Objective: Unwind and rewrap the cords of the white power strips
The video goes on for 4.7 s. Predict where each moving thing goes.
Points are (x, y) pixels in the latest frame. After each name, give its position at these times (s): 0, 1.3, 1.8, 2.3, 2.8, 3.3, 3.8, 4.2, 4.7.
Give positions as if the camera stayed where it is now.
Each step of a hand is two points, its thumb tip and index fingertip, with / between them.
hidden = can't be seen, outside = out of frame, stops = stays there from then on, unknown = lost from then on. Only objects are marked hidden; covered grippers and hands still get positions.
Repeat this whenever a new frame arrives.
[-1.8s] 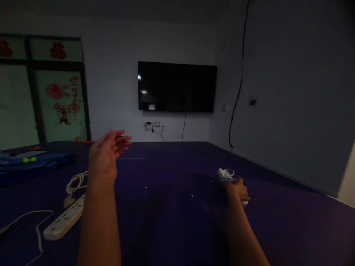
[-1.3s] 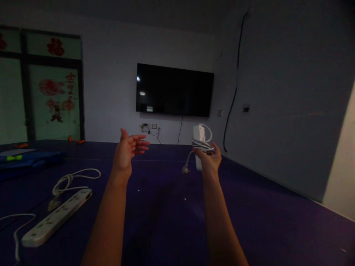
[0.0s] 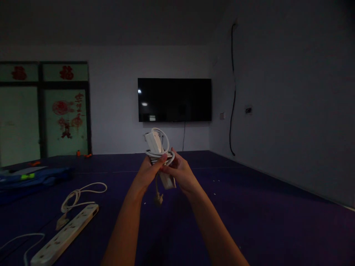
short white power strip with cord: (160, 158) (152, 167) (158, 169) (150, 164) (133, 158) (137, 156) (144, 157) (154, 159) (165, 161)
left hand: (169, 154)/(168, 150) (158, 160)/(162, 163) (167, 174)/(159, 163) (158, 166)/(150, 157) (142, 153)/(138, 155) (144, 151)/(141, 153) (150, 153)/(148, 154) (163, 158)/(159, 157) (173, 173)/(167, 156)
right hand: (161, 168)/(165, 150) (176, 162)/(175, 160) (198, 153)/(198, 152) (203, 152)/(203, 150) (199, 161)/(198, 160) (198, 157)/(193, 167) (196, 149)/(191, 160) (169, 173)/(171, 178) (172, 181)/(177, 188)

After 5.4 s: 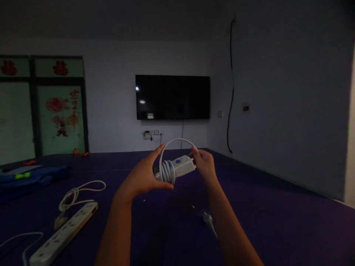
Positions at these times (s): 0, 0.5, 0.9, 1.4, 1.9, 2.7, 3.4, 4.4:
short white power strip with cord: (169, 171) (140, 159) (134, 159) (140, 157) (163, 157) (155, 177) (142, 163) (169, 172)
left hand: (170, 187)/(164, 145) (149, 162)/(137, 149) (143, 156)/(138, 156) (152, 156)/(144, 151) (171, 171)/(162, 147) (156, 191)/(158, 165) (146, 174)/(142, 150) (170, 193)/(170, 152)
right hand: (192, 148)/(189, 158) (193, 145)/(190, 154) (189, 150)/(188, 158) (193, 169)/(191, 166) (184, 170)/(182, 172) (184, 158)/(182, 161) (184, 171)/(182, 172) (169, 172)/(170, 172)

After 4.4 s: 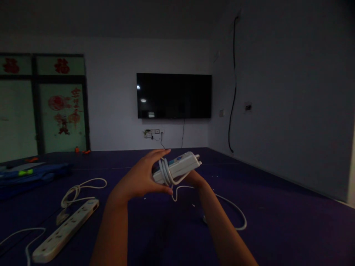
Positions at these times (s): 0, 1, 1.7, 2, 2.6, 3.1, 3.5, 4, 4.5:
short white power strip with cord: (169, 171) (138, 164) (155, 163) (164, 172) (147, 165) (148, 161) (158, 165) (161, 169) (153, 177)
left hand: (170, 192)/(171, 151) (145, 172)/(139, 152) (158, 175)/(154, 148) (163, 188)/(162, 149) (151, 173)/(143, 152) (152, 171)/(149, 151) (161, 178)/(159, 157) (163, 184)/(163, 161) (157, 191)/(155, 171)
right hand: (169, 171)/(170, 171) (192, 175)/(191, 177) (168, 191)/(162, 183) (170, 175)/(169, 174) (185, 160)/(185, 165) (185, 178)/(186, 180) (177, 186)/(168, 172) (174, 180)/(176, 183) (187, 154)/(187, 157)

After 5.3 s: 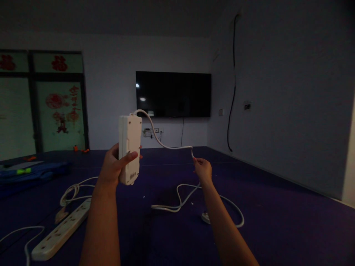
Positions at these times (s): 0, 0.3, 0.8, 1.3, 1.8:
short white power strip with cord: (130, 149) (147, 169) (138, 179) (136, 191) (138, 192)
left hand: (138, 153)/(135, 146) (152, 184)/(152, 160) (138, 192)/(139, 179) (131, 206)/(135, 190) (129, 206)/(137, 196)
right hand: (193, 158)/(193, 161) (209, 155)/(208, 159) (207, 149)/(209, 152) (196, 152)/(195, 147) (209, 148)/(207, 139)

